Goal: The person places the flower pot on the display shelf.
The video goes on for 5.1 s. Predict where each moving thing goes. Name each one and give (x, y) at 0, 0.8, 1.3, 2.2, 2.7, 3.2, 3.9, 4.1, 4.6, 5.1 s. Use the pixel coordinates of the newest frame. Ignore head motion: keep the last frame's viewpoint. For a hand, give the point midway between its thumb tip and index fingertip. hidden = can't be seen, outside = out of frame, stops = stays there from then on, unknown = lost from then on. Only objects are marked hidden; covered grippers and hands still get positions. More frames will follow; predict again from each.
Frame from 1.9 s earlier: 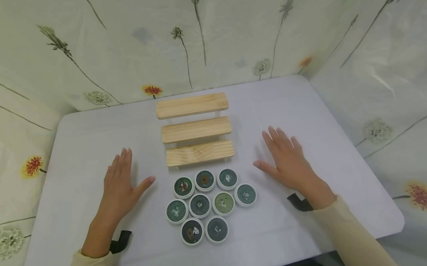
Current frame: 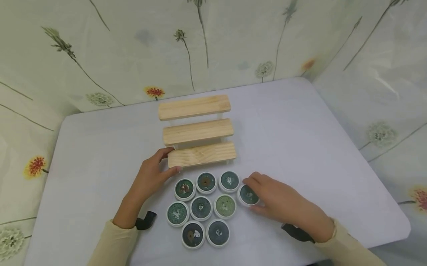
small white flower pot with teal top: (249, 195) (256, 134) (239, 106) (192, 97) (170, 102) stops
right hand: (255, 194) (260, 137) (246, 109) (200, 100) (181, 104) (179, 103) (203, 135) (212, 150) (231, 173) (235, 179)

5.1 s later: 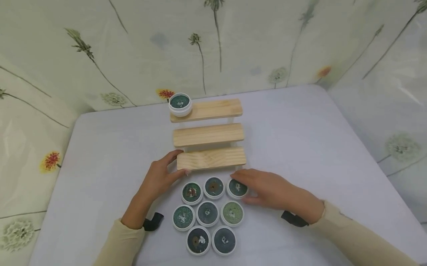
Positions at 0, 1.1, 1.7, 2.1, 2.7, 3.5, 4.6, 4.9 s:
small white flower pot with white-flecked teal top: (238, 188) (235, 177) (230, 134) (222, 106) (210, 101) (205, 101) stops
right hand: (245, 185) (240, 177) (238, 135) (229, 110) (218, 104) (214, 105) (221, 170) (222, 186)

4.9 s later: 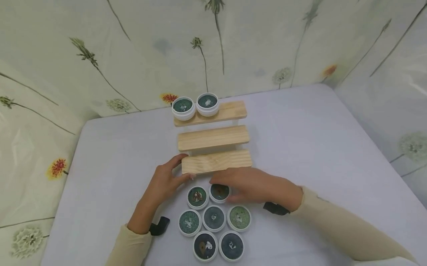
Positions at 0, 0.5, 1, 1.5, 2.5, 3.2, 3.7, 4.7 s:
small white flower pot with brown-spotted top: (220, 192) (219, 192) (222, 190) (233, 160) (235, 101) stops
right hand: (227, 189) (227, 191) (228, 188) (239, 159) (241, 103) (254, 116) (245, 207) (245, 217)

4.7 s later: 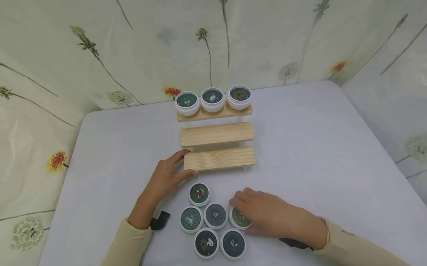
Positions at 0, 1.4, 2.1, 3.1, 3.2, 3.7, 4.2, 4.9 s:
small white flower pot with light green top: (240, 216) (200, 138) (192, 133) stops
right hand: (248, 216) (207, 139) (201, 135) (207, 139) (211, 142) (206, 189) (204, 193) (204, 194)

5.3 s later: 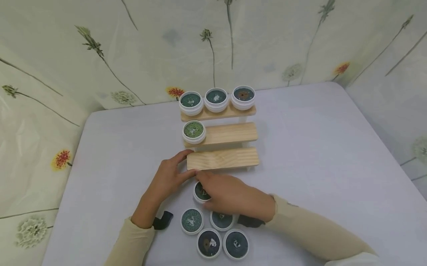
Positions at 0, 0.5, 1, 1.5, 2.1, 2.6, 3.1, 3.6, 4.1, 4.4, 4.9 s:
small white flower pot with red-flecked green top: (204, 191) (217, 163) (225, 138) (224, 130) stops
small white flower pot with dark teal top: (222, 219) (222, 219) (222, 219) (222, 219) (222, 219) (222, 219) (222, 219) (222, 218) (225, 212) (228, 210) (235, 189)
right hand: (209, 189) (221, 164) (233, 138) (233, 132) (231, 131) (237, 138) (225, 207) (223, 220) (229, 210) (232, 208) (239, 189)

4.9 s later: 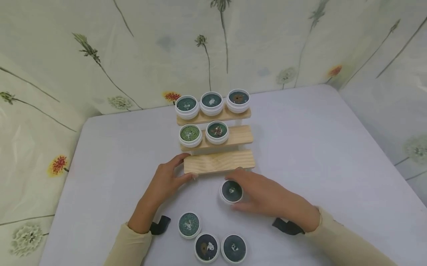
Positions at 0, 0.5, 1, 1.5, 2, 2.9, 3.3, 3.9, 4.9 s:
small white flower pot with dark teal top: (232, 191) (246, 150) (247, 132) (243, 129) stops
right hand: (236, 191) (250, 151) (253, 133) (251, 132) (251, 131) (254, 139) (259, 164) (251, 198) (240, 247)

